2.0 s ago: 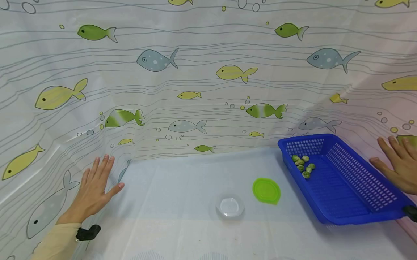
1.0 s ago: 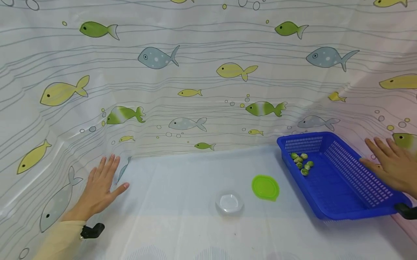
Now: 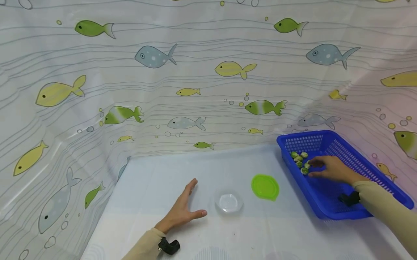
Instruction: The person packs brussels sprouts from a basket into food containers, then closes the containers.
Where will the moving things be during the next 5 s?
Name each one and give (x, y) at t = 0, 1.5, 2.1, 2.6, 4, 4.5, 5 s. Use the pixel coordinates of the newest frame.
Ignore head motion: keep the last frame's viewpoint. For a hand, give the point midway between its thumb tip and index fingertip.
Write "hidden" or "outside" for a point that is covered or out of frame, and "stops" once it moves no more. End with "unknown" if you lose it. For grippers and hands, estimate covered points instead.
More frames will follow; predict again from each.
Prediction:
brussels sprout: (304, 171) (303, 170) (304, 170) (303, 171) (298, 151) (285, 150) (266, 155)
left hand: (197, 196) (218, 199) stops
right hand: (306, 171) (299, 172) (299, 173) (298, 173) (297, 152) (282, 151) (264, 158)

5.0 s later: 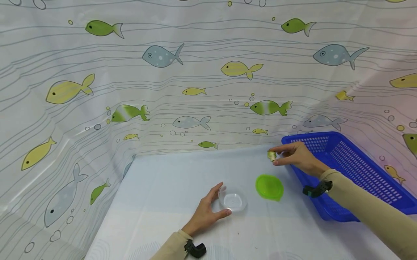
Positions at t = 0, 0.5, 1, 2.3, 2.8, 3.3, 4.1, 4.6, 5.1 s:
brussels sprout: (272, 155) (252, 168) (239, 178) (227, 193) (230, 196) (229, 197) (229, 197) (229, 197) (230, 190)
right hand: (269, 159) (248, 170) (234, 180) (223, 196) (223, 198) (223, 200) (223, 200) (223, 200) (233, 184)

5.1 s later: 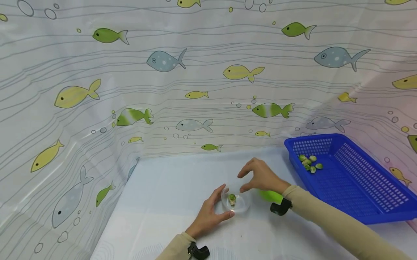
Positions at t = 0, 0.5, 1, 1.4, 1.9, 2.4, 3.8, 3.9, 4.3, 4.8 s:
clear plastic container: (236, 201) (235, 199) (235, 195) stops
brussels sprout: (313, 170) (313, 170) (313, 170) (313, 170) (313, 167) (312, 167) (314, 166) (313, 165) (315, 157) (306, 147)
right hand: (236, 186) (282, 154) (310, 163) (311, 171) (309, 169) (309, 168) (310, 169) (311, 167) (311, 158) (304, 148)

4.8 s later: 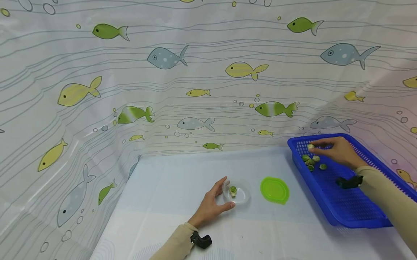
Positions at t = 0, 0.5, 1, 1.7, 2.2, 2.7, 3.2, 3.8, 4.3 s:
brussels sprout: (311, 147) (295, 143) (280, 146) (260, 155) (244, 169) (239, 182) (238, 190) stops
right hand: (308, 148) (294, 144) (277, 147) (257, 157) (240, 171) (234, 184) (233, 192) stops

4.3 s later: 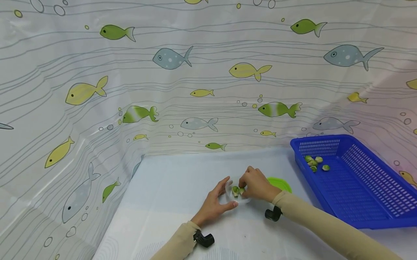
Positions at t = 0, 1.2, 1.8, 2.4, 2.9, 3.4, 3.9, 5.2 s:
right hand: (238, 193) (238, 190) (268, 163) (306, 151) (329, 161) (326, 169) (321, 169) (324, 161)

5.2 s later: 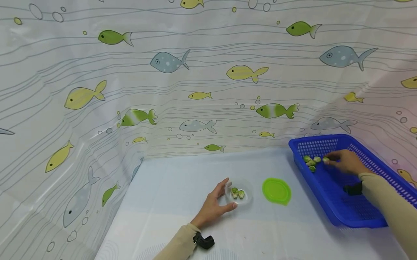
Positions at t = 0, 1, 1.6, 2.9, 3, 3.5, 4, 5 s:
brussels sprout: (326, 160) (316, 147) (302, 145) (259, 170) (256, 173) (245, 183) (242, 188) (237, 196)
right hand: (323, 161) (312, 148) (301, 146) (255, 172) (252, 175) (241, 184) (237, 190) (232, 198)

